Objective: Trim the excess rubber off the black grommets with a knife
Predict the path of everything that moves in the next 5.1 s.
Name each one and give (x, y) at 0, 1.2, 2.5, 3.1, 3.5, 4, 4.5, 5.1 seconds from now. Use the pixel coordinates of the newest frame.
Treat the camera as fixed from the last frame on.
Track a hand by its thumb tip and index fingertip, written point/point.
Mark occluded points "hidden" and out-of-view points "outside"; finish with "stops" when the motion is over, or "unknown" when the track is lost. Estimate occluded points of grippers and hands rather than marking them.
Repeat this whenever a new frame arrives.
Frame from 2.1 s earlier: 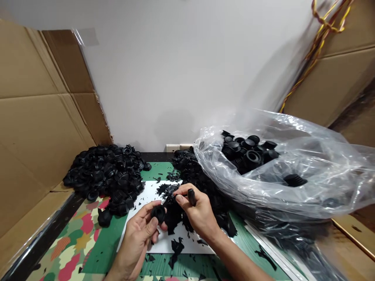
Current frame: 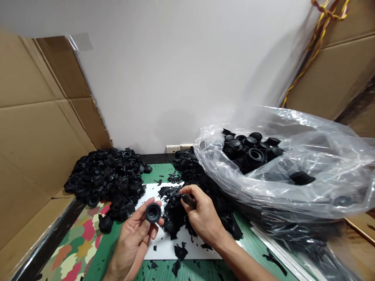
black-handled craft knife: (187, 200) (201, 195) (191, 205) (192, 198) (199, 198) (199, 202) (195, 203) (198, 185)
black ribbed rubber grommet: (153, 213) (157, 216) (164, 219) (165, 208) (163, 210) (164, 212) (165, 214) (169, 214)
left hand: (152, 216)/(152, 200) (157, 218)/(157, 204) (169, 226)/(166, 206) (166, 210)/(165, 203) (164, 210)/(166, 206) (165, 212)/(167, 208) (166, 213)/(169, 210) (170, 217)/(169, 209)
right hand: (185, 199)/(182, 200) (190, 187)/(179, 198) (166, 219)/(171, 224) (170, 205)/(176, 213) (186, 197)/(176, 197) (181, 204)/(173, 198) (174, 208)/(173, 211) (184, 187)/(187, 197)

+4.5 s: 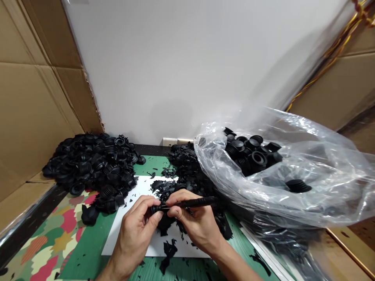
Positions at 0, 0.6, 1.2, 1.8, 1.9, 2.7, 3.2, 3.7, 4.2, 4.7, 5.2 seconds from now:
black-handled craft knife: (192, 203) (195, 183) (181, 199) (179, 197) (179, 196) (175, 199) (178, 200) (177, 201) (175, 201) (188, 199) (185, 212)
left hand: (158, 209)/(161, 207) (162, 214)/(162, 205) (161, 211)/(159, 199) (161, 214)/(157, 200) (160, 214)/(157, 200) (152, 198)/(151, 211) (161, 214)/(158, 198) (161, 209)/(157, 199) (156, 209)/(154, 201) (156, 210)/(157, 203) (160, 211)/(159, 206)
right hand: (169, 207)/(167, 209) (181, 184)/(181, 194) (167, 210)/(171, 215) (166, 207)/(169, 215) (166, 207)/(169, 214) (160, 214)/(158, 214) (163, 210)/(166, 213) (163, 207)/(166, 211) (161, 207)/(165, 213) (167, 205)/(166, 202) (163, 213)/(159, 214)

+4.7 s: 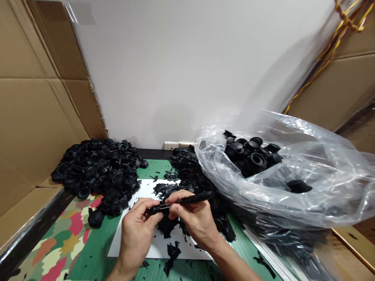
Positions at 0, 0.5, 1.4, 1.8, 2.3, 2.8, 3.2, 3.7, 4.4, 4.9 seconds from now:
black-handled craft knife: (190, 200) (187, 213) (187, 203) (187, 206) (186, 202) (191, 209) (195, 192) (179, 201) (180, 197) (181, 196)
black ribbed rubber grommet: (156, 209) (155, 211) (153, 211) (153, 211) (153, 211) (160, 218) (158, 210) (159, 207) (162, 199) (163, 198)
left hand: (160, 212)/(161, 205) (163, 212)/(163, 208) (160, 212)/(160, 207) (160, 211)/(159, 206) (159, 211)/(160, 207) (163, 219)/(165, 216) (160, 215)/(159, 205) (163, 214)/(158, 198) (167, 204)/(166, 188) (169, 202)/(164, 184)
right hand: (170, 206)/(169, 204) (166, 213)/(162, 215) (168, 208)/(166, 208) (168, 209)/(166, 210) (167, 206)/(166, 207) (177, 199)/(170, 202) (178, 194)/(176, 196) (162, 209)/(168, 214) (165, 199)/(169, 206) (167, 198)/(171, 203)

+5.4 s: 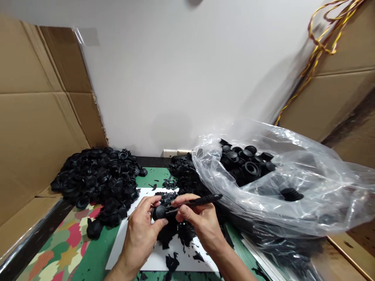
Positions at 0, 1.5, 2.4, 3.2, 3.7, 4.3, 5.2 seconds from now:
black-handled craft knife: (196, 202) (187, 211) (180, 208) (195, 203) (191, 215) (201, 204) (190, 218)
left hand: (163, 218)/(163, 200) (163, 215)/(158, 199) (166, 214)/(159, 199) (169, 210)/(166, 217) (169, 212)/(166, 221) (164, 207)/(160, 219) (167, 210)/(161, 221)
right hand: (179, 206)/(175, 205) (169, 211)/(168, 213) (168, 217)/(167, 220) (176, 206)/(174, 206) (173, 213)/(169, 214) (184, 200)/(181, 205) (180, 206)/(174, 211)

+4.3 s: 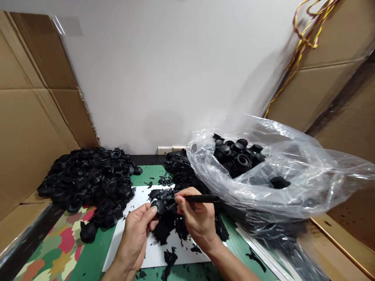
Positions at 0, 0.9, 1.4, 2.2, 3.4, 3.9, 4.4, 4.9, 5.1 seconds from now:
black-handled craft knife: (196, 199) (186, 213) (193, 191) (177, 205) (233, 162) (256, 166) (210, 181) (198, 193) (197, 187)
black ribbed rubber grommet: (159, 207) (160, 206) (159, 208) (158, 209) (199, 166) hidden hidden hidden hidden
black ribbed rubber grommet: hidden hidden hidden hidden hidden (169, 182) (165, 193) (163, 198) (164, 194)
left hand: (160, 205)/(156, 217) (163, 207)/(158, 219) (160, 206)/(157, 217) (160, 211)/(157, 220) (171, 176)/(173, 173) (170, 185)/(175, 181) (162, 191)/(162, 190) (165, 201)/(160, 192) (165, 199)/(160, 188)
right hand: (179, 196)/(177, 201) (176, 203)/(170, 208) (180, 191)/(177, 197) (167, 209)/(162, 217) (206, 166)/(207, 170) (226, 164)/(220, 160) (190, 175)/(186, 178) (180, 191)/(177, 196) (180, 188)/(182, 198)

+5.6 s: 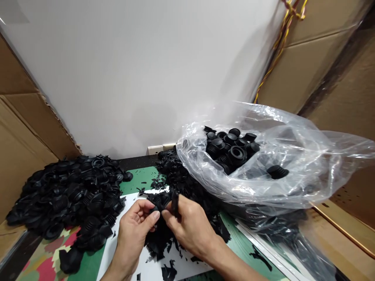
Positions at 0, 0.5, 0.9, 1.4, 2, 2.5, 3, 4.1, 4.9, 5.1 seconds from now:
black-handled craft knife: (175, 203) (187, 201) (181, 210) (190, 194) (186, 204) (173, 218) (187, 196) (181, 224) (189, 205) (189, 197)
black ribbed rubber grommet: (158, 205) (154, 206) (153, 207) (156, 212) (149, 206) stops
left hand: (159, 212)/(152, 209) (160, 212)/(150, 210) (160, 213)/(150, 212) (155, 212)/(148, 211) (151, 209)/(142, 204) (151, 212)/(142, 209) (149, 207)/(140, 202) stops
right hand: (168, 210)/(168, 214) (163, 205)/(164, 204) (162, 212)/(159, 212) (183, 189)/(178, 194) (163, 209)/(162, 207) (166, 208)/(160, 212) (174, 197)/(171, 198) (159, 217)/(154, 215) (170, 205)/(167, 204) (175, 199)/(171, 202)

